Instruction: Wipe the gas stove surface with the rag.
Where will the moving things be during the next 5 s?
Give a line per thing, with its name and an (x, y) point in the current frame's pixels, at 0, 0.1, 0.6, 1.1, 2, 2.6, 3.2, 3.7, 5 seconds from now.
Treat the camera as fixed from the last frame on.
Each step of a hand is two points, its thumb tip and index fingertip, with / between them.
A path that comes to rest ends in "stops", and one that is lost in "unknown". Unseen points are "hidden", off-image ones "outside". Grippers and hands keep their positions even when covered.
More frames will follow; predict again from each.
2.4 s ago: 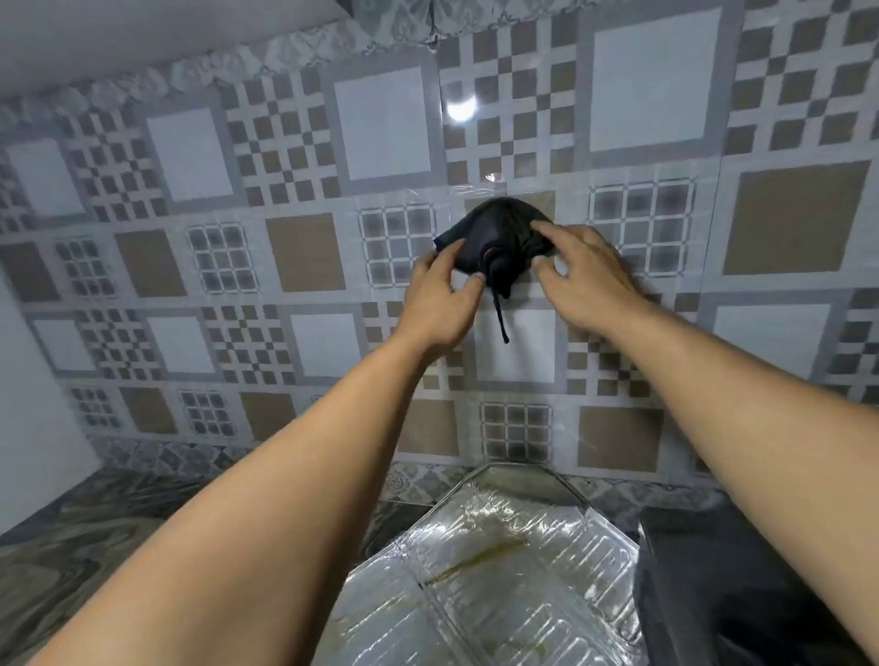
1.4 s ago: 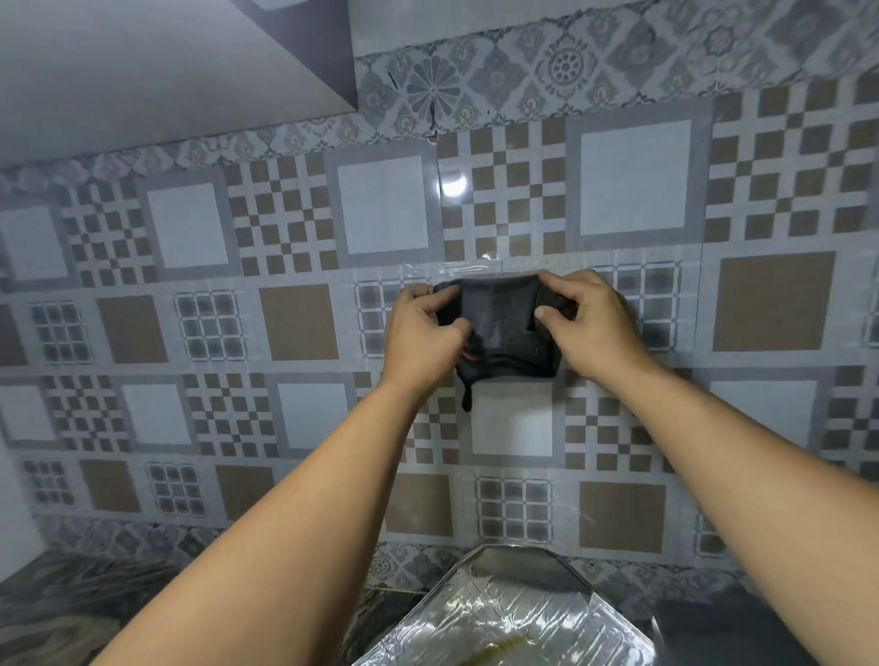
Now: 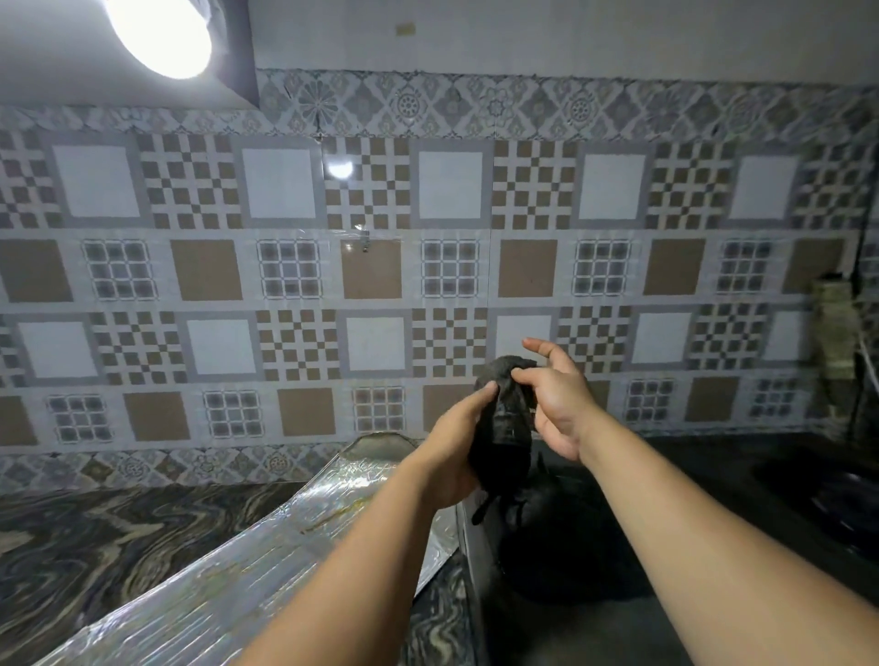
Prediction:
dark gray rag: (503, 426) (513, 429) (541, 428) (533, 411) (462, 465) (477, 465) (506, 454) (561, 449) (678, 438)
left hand: (497, 387)/(526, 404) (509, 402)/(527, 406) (545, 417)/(498, 385) (483, 441)/(457, 420) (457, 471)/(458, 461) (467, 459)/(460, 442) (484, 453)/(469, 434) (521, 448)/(501, 432) (567, 447)/(527, 436)
right hand: (514, 372)/(517, 339) (518, 378)/(526, 343) (540, 406)/(545, 373) (528, 385)/(534, 362) (444, 445)/(432, 427) (458, 442)/(454, 427) (491, 437)/(493, 423) (545, 430)/(545, 414) (667, 430)/(663, 417)

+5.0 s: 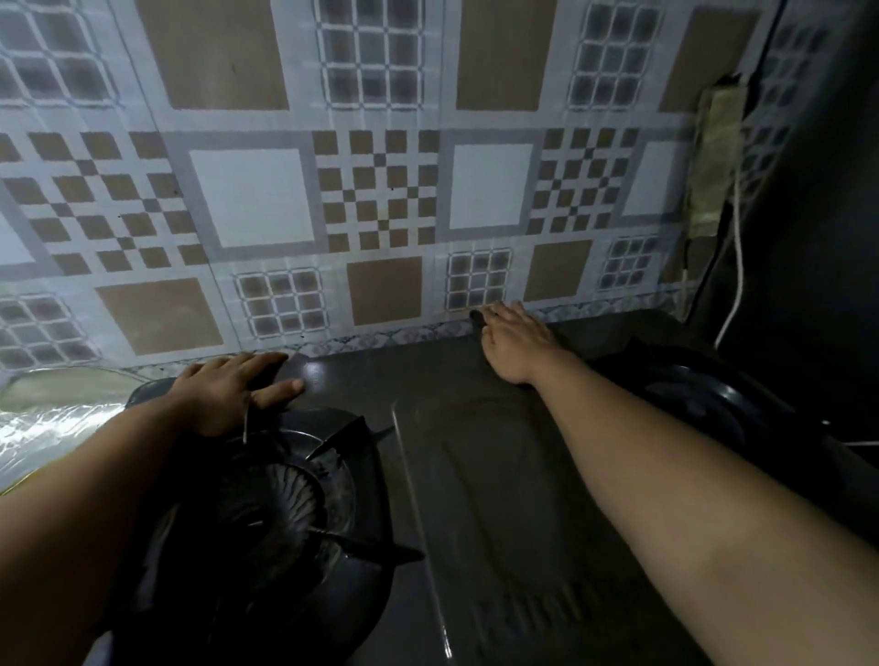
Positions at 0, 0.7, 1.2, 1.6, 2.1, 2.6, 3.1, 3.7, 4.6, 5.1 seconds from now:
dark gray rag: (497, 334) (523, 331) (541, 329) (428, 352) (377, 380) (509, 393) (524, 434) (417, 485) (542, 465) (583, 561)
right hand: (481, 326)/(485, 305) (578, 310)/(620, 294) (520, 328)/(548, 304) (401, 344)/(414, 315) (353, 379)/(341, 351) (472, 390)/(498, 355) (486, 407)/(523, 384) (364, 455)/(381, 412) (516, 451)/(525, 413) (532, 542)/(564, 483)

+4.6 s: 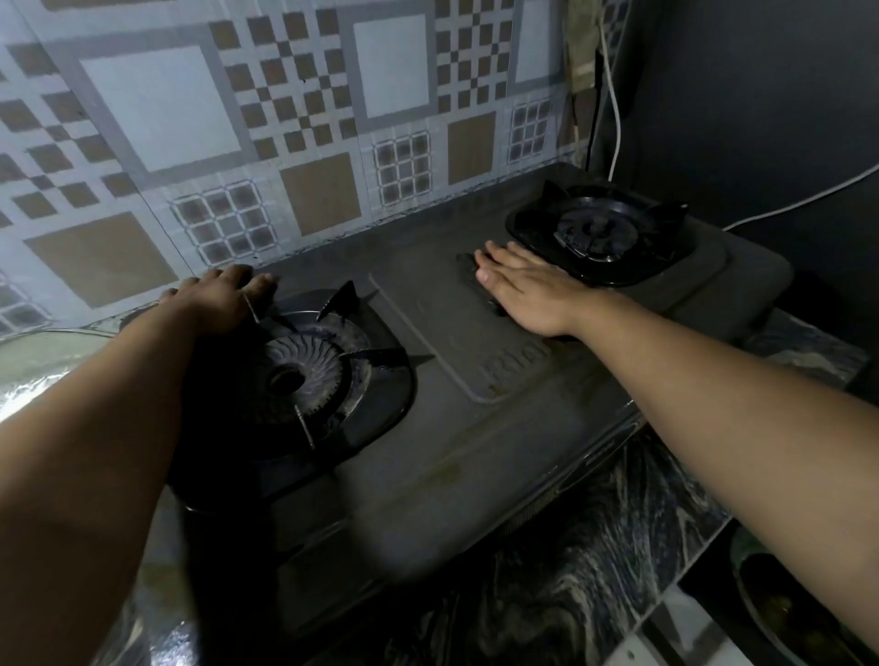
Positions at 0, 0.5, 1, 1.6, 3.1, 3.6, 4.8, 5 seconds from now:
dark gray rag: (500, 282) (543, 325) (480, 396) (489, 396) (158, 626) (302, 579) (705, 281) (732, 251)
left hand: (273, 279)/(247, 269) (277, 278)/(249, 266) (247, 272)/(225, 262) (138, 463)/(150, 422) (59, 459)/(164, 429) (135, 534)/(164, 439) (545, 496)/(477, 383) (545, 494)/(479, 383)
right hand: (479, 271)/(477, 252) (507, 319)/(519, 286) (438, 411)/(453, 345) (433, 419)/(455, 349) outside/(83, 591) (245, 612)/(259, 517) (707, 277)/(680, 265) (724, 249)/(706, 244)

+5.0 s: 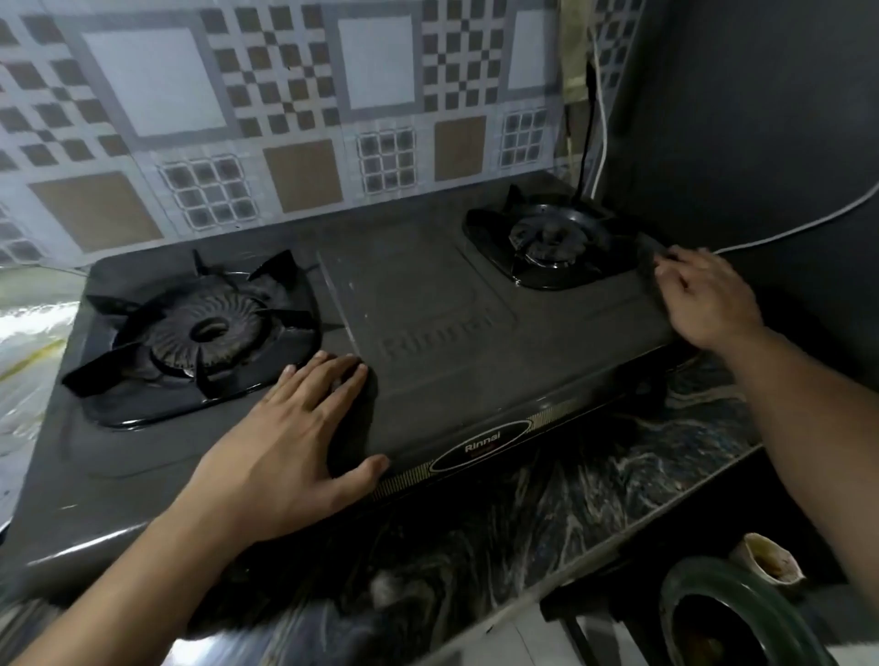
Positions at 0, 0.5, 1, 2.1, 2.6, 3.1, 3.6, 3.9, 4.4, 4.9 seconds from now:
dark gray rag: (673, 272) (644, 286) (454, 379) (658, 273) (672, 257) (593, 318) (338, 450) (74, 533) (53, 477) outside
left hand: (387, 458)/(366, 355) (388, 459)/(365, 356) (386, 459)/(366, 356) (380, 462)/(361, 368) (389, 460)/(367, 353) (324, 425)/(315, 342) outside/(37, 324) outside/(71, 323) outside/(79, 341) outside
right hand: (659, 268)/(655, 263) (610, 283)/(625, 269) (389, 399)/(394, 343) (644, 264)/(638, 273) (663, 238)/(672, 239) (555, 314)/(569, 294) (286, 471)/(322, 410) outside/(41, 494) outside outside

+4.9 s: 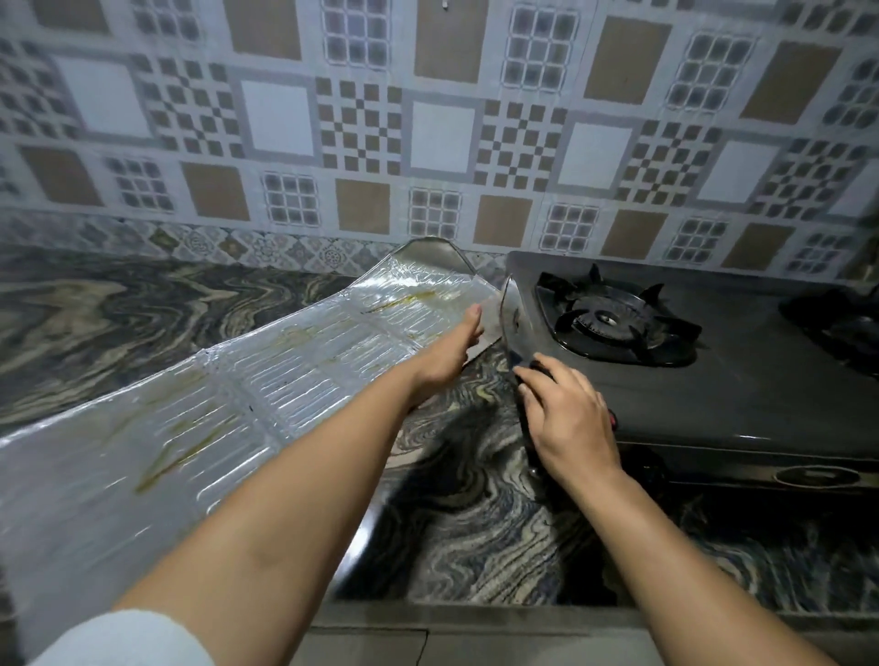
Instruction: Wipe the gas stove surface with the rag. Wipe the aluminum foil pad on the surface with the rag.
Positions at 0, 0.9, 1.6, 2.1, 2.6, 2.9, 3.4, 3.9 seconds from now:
dark gray rag: (556, 398) (186, 437) (80, 454) (127, 408) (214, 393) (153, 439) (113, 500) (233, 429)
left hand: (474, 307)/(484, 325) (47, 479)/(28, 457) (43, 451)/(18, 420) (55, 442)/(27, 416) stops
right hand: (523, 389)/(518, 372) (173, 428)/(160, 418) (42, 455)/(43, 428) (99, 402)/(98, 378) (188, 382)/(208, 356) (123, 438)/(143, 401) (106, 511)/(88, 481) (215, 424)/(222, 392)

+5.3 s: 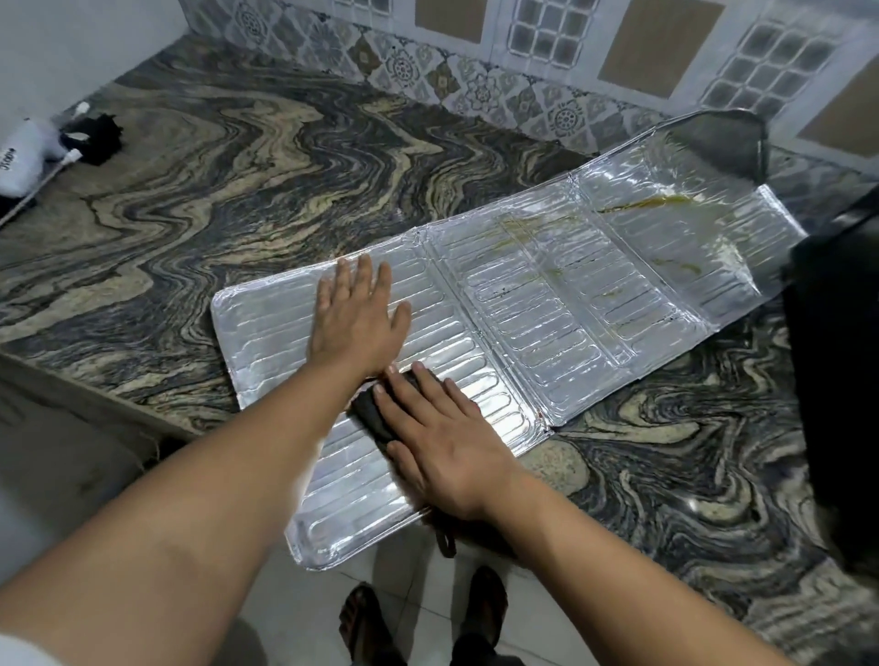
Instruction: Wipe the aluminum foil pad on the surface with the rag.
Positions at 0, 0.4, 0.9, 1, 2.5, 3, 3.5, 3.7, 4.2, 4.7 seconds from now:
dark gray rag: (405, 419) (413, 406) (492, 341) (498, 332) (547, 221) (455, 256) (520, 221) (562, 222) (529, 291) (542, 332)
left hand: (405, 302)/(381, 260) (405, 301)/(382, 259) (424, 306)/(395, 260) (425, 307)/(395, 260) (460, 275)/(436, 237) (455, 278)/(423, 238) (476, 282)/(428, 234) (479, 280)/(431, 234) (473, 278)/(428, 237) (471, 282)/(429, 240)
right hand: (393, 440)/(383, 386) (410, 425)/(387, 373) (479, 344)/(470, 302) (483, 330)/(477, 291) (539, 210)/(555, 186) (439, 252)/(430, 218) (510, 217)/(499, 188) (553, 215)/(553, 188) (514, 286)/(521, 250) (542, 341)/(518, 306)

